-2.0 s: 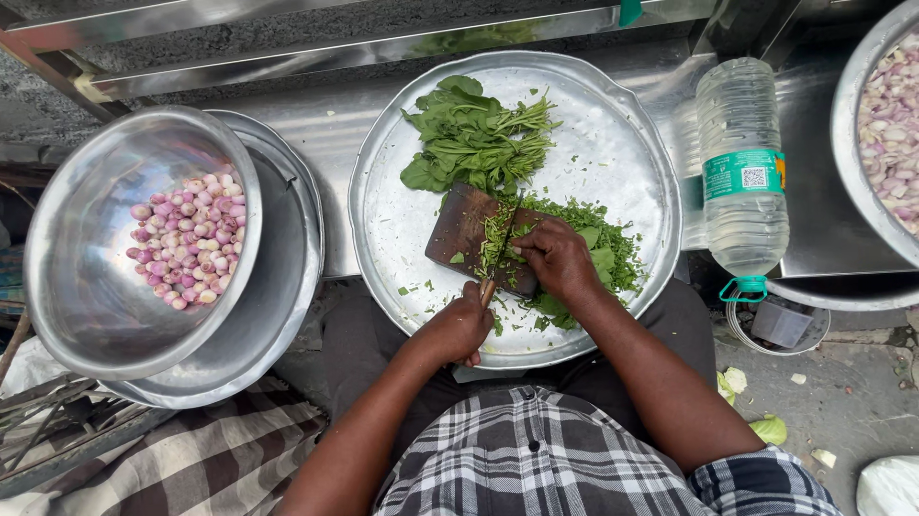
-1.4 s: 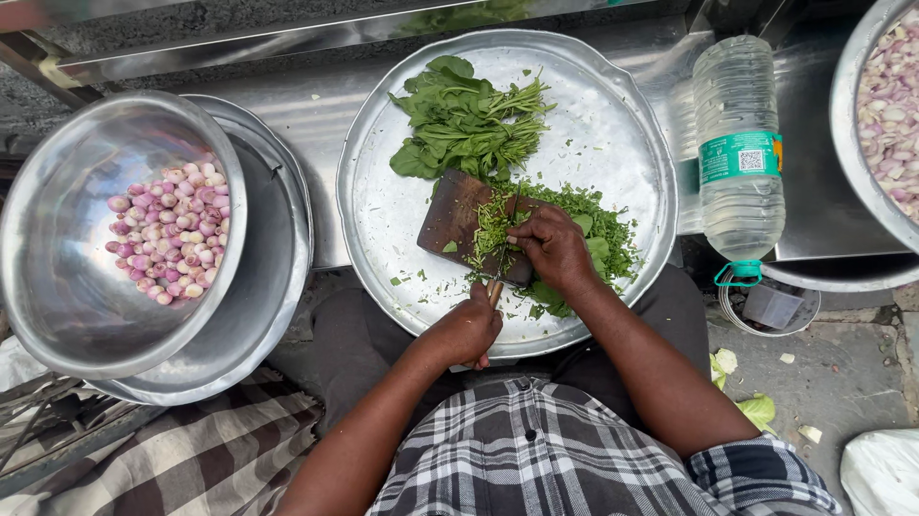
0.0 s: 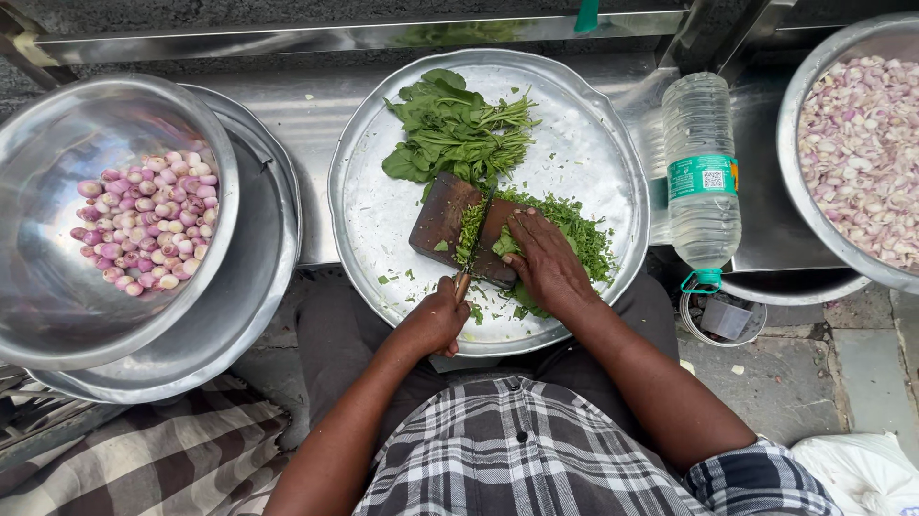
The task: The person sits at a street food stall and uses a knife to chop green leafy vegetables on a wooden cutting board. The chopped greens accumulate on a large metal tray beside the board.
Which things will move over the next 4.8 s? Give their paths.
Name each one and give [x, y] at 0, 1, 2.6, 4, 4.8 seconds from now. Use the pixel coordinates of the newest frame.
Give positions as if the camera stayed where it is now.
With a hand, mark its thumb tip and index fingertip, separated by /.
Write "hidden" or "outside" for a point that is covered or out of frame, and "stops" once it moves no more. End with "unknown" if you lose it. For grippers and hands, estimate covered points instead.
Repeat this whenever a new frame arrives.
wooden-handled knife: [471, 258] hidden hidden [426, 232] [472, 242]
bunch of leafy greens: [511, 245] [553, 270] hidden [495, 241] [497, 252]
left hand: [467, 304]/[454, 295] [553, 328]/[519, 259] unknown
right hand: [507, 261]/[511, 222] [589, 218]/[567, 213] [537, 252]/[530, 233] [517, 253]/[504, 217] [500, 257]/[500, 240]

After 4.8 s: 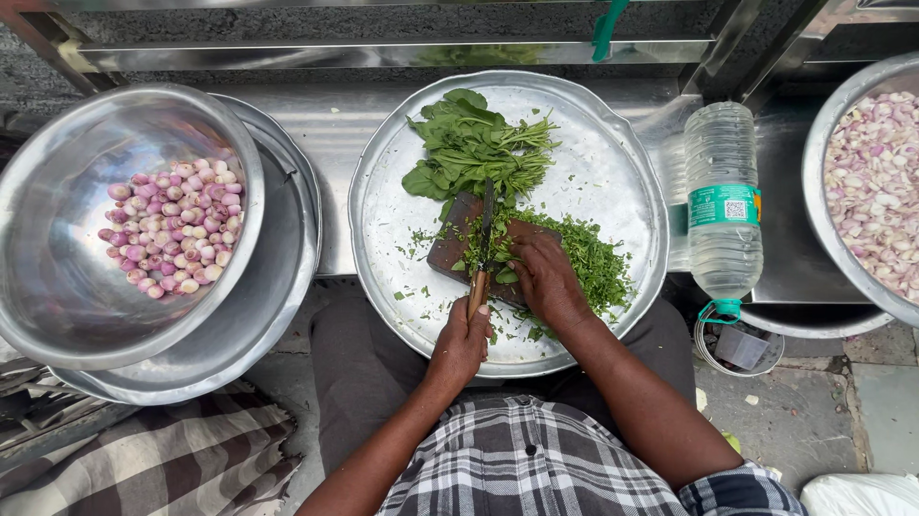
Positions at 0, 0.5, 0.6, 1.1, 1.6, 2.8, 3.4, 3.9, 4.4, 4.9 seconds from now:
wooden-handled knife: [484, 251] [493, 250] [496, 250] [495, 270] [491, 254] [496, 272] [503, 285] [508, 289] [509, 284] [487, 274]
left hand: [485, 307]/[487, 309] [493, 303]/[476, 301] [493, 302]/[475, 296] [488, 326]/[470, 308] [492, 317]/[477, 312] [492, 331]/[474, 322] [504, 333]/[486, 322] [506, 337]/[486, 323] [511, 334]/[498, 321] [490, 323]/[474, 310]

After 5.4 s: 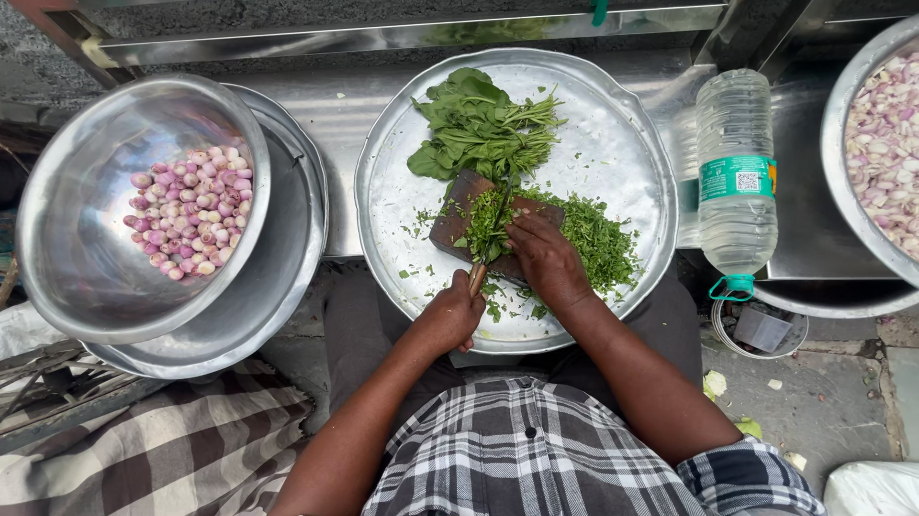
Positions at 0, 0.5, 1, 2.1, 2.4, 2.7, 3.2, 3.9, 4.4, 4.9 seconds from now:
wooden-handled knife: [485, 249] [494, 236] [499, 251] [503, 263] [505, 258] [505, 256] [512, 257] [498, 246] [506, 262] [509, 264]
bunch of leafy greens: [503, 236] [512, 233] [515, 240] [525, 236] [523, 233] [526, 232] stops
left hand: [484, 295]/[470, 290] [491, 287]/[475, 275] [499, 296]/[479, 282] [506, 308]/[488, 297] [507, 307]/[491, 302] [508, 309]/[493, 302] [514, 310]/[501, 295] [496, 285]/[480, 274] [500, 307]/[487, 290] [506, 308]/[490, 294]
right hand: [512, 245]/[507, 226] [514, 236]/[512, 221] [516, 237]/[514, 226] [522, 229]/[522, 221] [518, 231]/[520, 221] [519, 232]/[523, 222] [519, 232]/[525, 224] [530, 234]/[520, 222] [534, 232]/[526, 224] [535, 228]/[528, 228]

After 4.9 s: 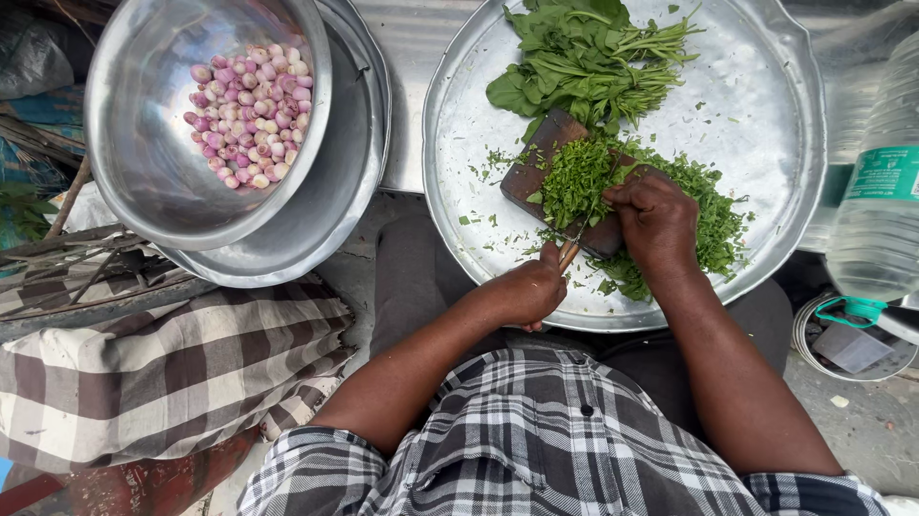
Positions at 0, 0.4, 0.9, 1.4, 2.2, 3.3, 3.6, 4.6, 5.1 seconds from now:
wooden-handled knife: [577, 234] [579, 231] [577, 227] [572, 213] [583, 224] [372, 228] [118, 325] [200, 241] [184, 326]
large round metal tray: [623, 143] [623, 143] [623, 143] [623, 143] [623, 143] [623, 143] [623, 143] [629, 145] [620, 115]
dark wooden cutting board: [582, 182] [582, 182] [582, 182] [582, 182] [582, 182] [582, 182] [582, 182] [582, 182] [596, 151]
left hand: [564, 282]/[549, 262] [564, 282]/[548, 267] [567, 284]/[557, 267] [556, 264]/[540, 250] [566, 277]/[549, 255] [397, 270]/[375, 261] [204, 309]/[179, 318] [272, 236]/[250, 237] [261, 313]/[224, 322]
right hand: [615, 197]/[609, 196] [616, 206]/[605, 199] [614, 200]/[608, 199] [617, 208]/[599, 196] [612, 207]/[609, 203] [550, 301]/[548, 264] [560, 289]/[556, 256] [548, 338]/[544, 296] [575, 299]/[565, 280]

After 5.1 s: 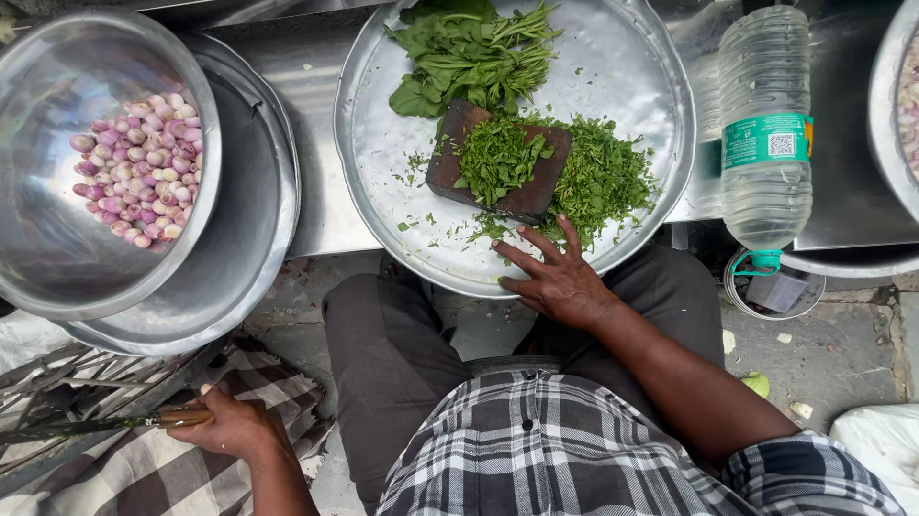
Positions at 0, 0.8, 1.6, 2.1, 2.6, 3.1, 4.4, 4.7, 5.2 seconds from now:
wooden-handled knife: [122, 423] [319, 304] [509, 184] [515, 193] [519, 190] [527, 184] [509, 194] [477, 188] [461, 180]
large round metal tray: [514, 129] [536, 119] stops
dark wooden cutting board: [498, 162] [503, 160] [521, 139] stops
left hand: [209, 390]/[168, 410] [386, 324]/[356, 300] [509, 231]/[485, 226] [509, 239]/[490, 226] [517, 243]/[496, 229] [529, 234]/[509, 220] [503, 242]/[483, 232] [477, 239]/[461, 228] [466, 231]/[453, 219]
right hand: [519, 302]/[506, 287] [479, 182]/[469, 147] [542, 171]/[534, 153] [544, 175]/[532, 166] [544, 167]/[536, 167] [538, 162]/[536, 159] [612, 197]/[612, 179] [585, 130]/[580, 105] [520, 61]/[515, 45]

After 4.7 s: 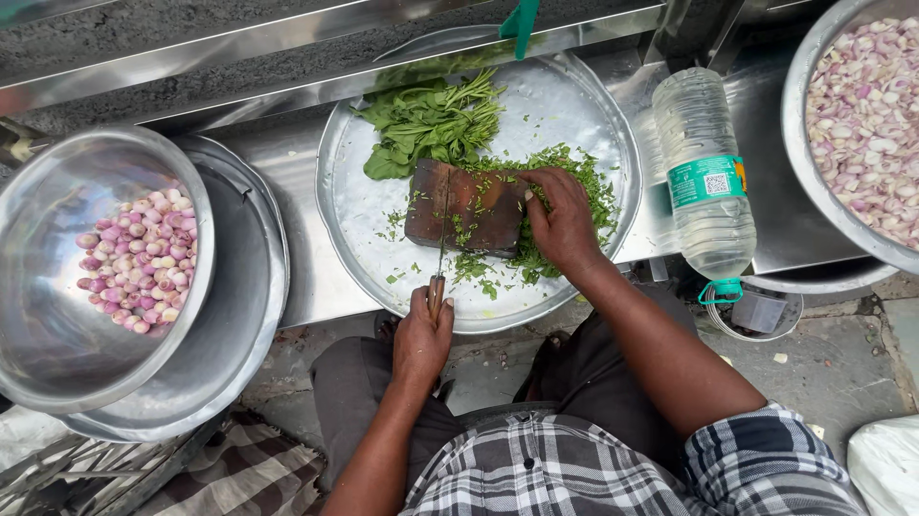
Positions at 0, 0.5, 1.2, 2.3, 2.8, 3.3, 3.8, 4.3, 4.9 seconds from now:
wooden-handled knife: [441, 258] [424, 253] [394, 244] [405, 252] [405, 252] [391, 233] [360, 225] [432, 249] [552, 282]
bunch of long-stemmed leafy greens: hidden [449, 109] [566, 110] [539, 333] [558, 315] [538, 316] [532, 312] [540, 300] [549, 293]
left hand: [448, 304]/[433, 295] [436, 299]/[424, 287] [420, 299]/[389, 276] [540, 309]/[543, 279] [533, 307]/[525, 294] [418, 277]/[395, 258] [382, 269]/[361, 260] [438, 294]/[425, 301] [537, 336]/[516, 332]
right hand: [532, 197]/[524, 176] [473, 139]/[468, 125] [588, 96]/[607, 64] [598, 230]/[560, 215] [551, 284]/[530, 271] [527, 280]/[508, 281] [534, 276]/[511, 271] [560, 265]/[523, 256] [563, 266]/[533, 256]

